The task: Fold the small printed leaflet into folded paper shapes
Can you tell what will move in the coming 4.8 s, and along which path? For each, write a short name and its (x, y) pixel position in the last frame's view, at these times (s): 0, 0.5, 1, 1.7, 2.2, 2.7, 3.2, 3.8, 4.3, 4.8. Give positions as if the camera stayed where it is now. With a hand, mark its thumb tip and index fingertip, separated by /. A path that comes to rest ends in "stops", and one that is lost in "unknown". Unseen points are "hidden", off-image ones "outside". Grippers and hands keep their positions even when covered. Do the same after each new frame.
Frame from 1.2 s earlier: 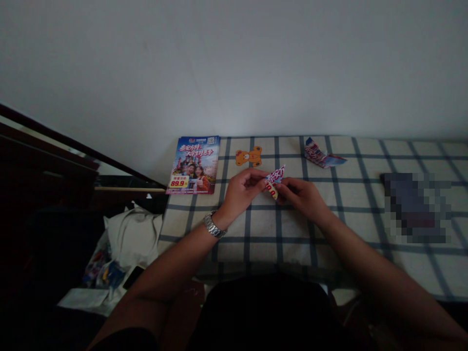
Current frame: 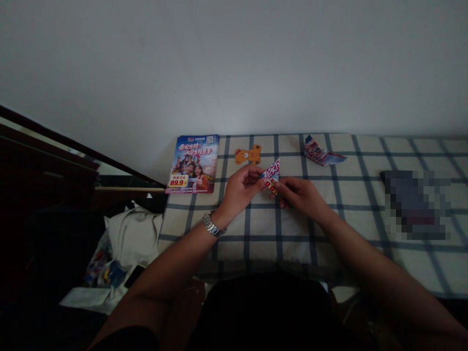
small folded printed leaflet: (271, 176) (271, 176) (277, 187) (277, 190) (275, 184) (276, 182) stops
left hand: (269, 181)/(264, 175) (269, 181)/(262, 175) (276, 191)/(270, 185) (274, 190)/(275, 182) (273, 186)/(271, 178) (270, 185)/(271, 176) (277, 191)/(275, 179) (278, 192)/(272, 179) (278, 192)/(272, 177) (273, 187)/(272, 172)
right hand: (275, 186)/(273, 195) (274, 189)/(275, 199) (282, 177)/(281, 182) (288, 174)/(286, 182) (278, 184)/(278, 190) (279, 181)/(280, 187) (277, 183)/(277, 184) (277, 185)/(277, 181) (277, 186)/(275, 180) (280, 182)/(277, 178)

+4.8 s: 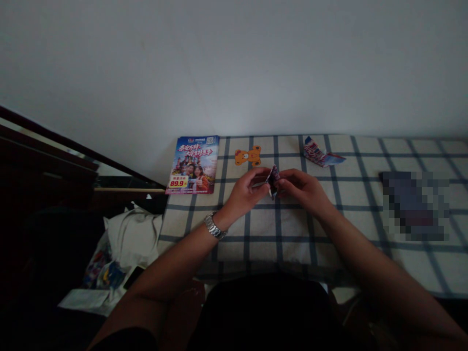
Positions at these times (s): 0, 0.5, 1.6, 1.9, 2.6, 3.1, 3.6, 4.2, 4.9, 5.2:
small folded printed leaflet: (273, 181) (273, 183) (271, 185) (270, 184) (273, 188) (272, 191) (271, 194) (272, 193) (274, 188) (274, 188)
left hand: (273, 187)/(272, 173) (268, 184)/(272, 175) (269, 180)/(268, 172) (268, 179)/(266, 177) (273, 184)/(272, 184) (273, 185)/(270, 187) (273, 187)/(271, 189) (273, 186)/(270, 187) (271, 183)/(271, 181) (270, 186)/(266, 184)
right hand: (279, 183)/(277, 179) (282, 179)/(274, 175) (273, 196)/(272, 180) (273, 195)/(274, 178) (272, 192)/(273, 192) (273, 190)/(273, 195) (274, 190)/(278, 202) (275, 187)/(278, 199) (273, 191)/(274, 193) (273, 191)/(275, 192)

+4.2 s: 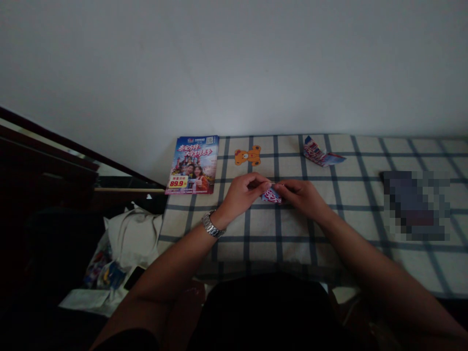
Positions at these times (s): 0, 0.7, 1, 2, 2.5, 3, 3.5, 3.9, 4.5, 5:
small folded printed leaflet: (271, 193) (274, 188) (273, 188) (274, 182) (273, 179) (274, 180) (273, 180) (271, 182) (271, 188) (271, 191)
left hand: (272, 186)/(270, 187) (270, 183)/(271, 181) (269, 186)/(266, 184) (272, 188)/(267, 189) (271, 186)/(266, 185) (273, 187)/(267, 188) (269, 180)/(265, 178) (267, 180)/(263, 180) (270, 187)/(268, 186) (272, 188)/(271, 191)
right hand: (274, 187)/(278, 199) (273, 191)/(274, 193) (272, 191)/(275, 192) (273, 188)/(276, 190) (275, 189)/(276, 190) (275, 188)/(278, 192) (274, 189)/(275, 192) (272, 193)/(271, 193) (274, 189)/(274, 186) (274, 190)/(275, 190)

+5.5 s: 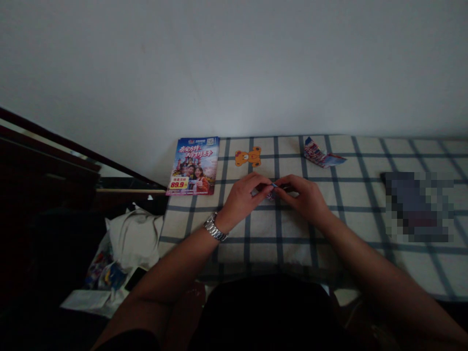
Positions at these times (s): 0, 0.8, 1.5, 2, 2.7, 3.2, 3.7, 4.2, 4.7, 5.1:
left hand: (272, 188)/(271, 188) (271, 188)/(270, 188) (268, 183)/(266, 182) (262, 180)/(261, 179) (260, 182)/(265, 180) (269, 191)/(264, 188) (266, 195)/(269, 186) (267, 194)/(271, 185) (268, 191)/(269, 183) (269, 188)/(269, 184)
right hand: (276, 192)/(274, 188) (277, 189)/(276, 190) (280, 185)/(279, 184) (284, 182)/(282, 178) (282, 191)/(278, 188) (283, 190)/(281, 188) (283, 191)/(283, 188) (280, 195)/(274, 187) stops

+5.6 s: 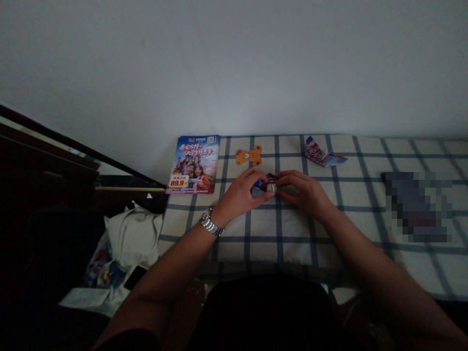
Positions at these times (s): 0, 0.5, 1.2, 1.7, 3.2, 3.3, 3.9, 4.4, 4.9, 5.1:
left hand: (273, 193)/(268, 184) (274, 197)/(269, 183) (271, 192)/(270, 184) (270, 191)/(269, 185) (269, 189)/(268, 183) (270, 188)/(267, 182) (269, 186)/(265, 182) stops
right hand: (280, 193)/(276, 188) (279, 194)/(279, 190) (279, 193)/(282, 187) (279, 192)/(282, 188) (281, 189)/(280, 184) (281, 188)/(280, 183) (280, 189)/(286, 181) (279, 185)/(284, 178) stops

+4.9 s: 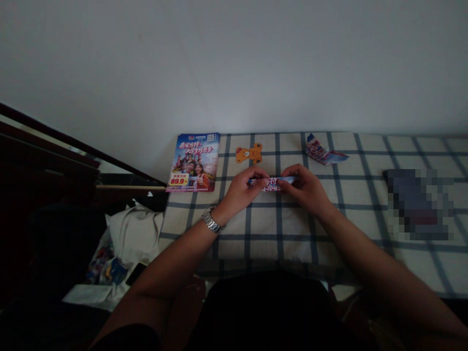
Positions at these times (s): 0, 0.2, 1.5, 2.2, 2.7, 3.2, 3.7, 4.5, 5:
right hand: (279, 183)/(284, 177) (279, 184)/(282, 177) (281, 187)/(279, 185) (281, 186)/(277, 181) (281, 185)/(277, 183) (283, 183)/(279, 182) (282, 183)/(281, 182) (282, 184)/(281, 182) (280, 187)/(279, 187)

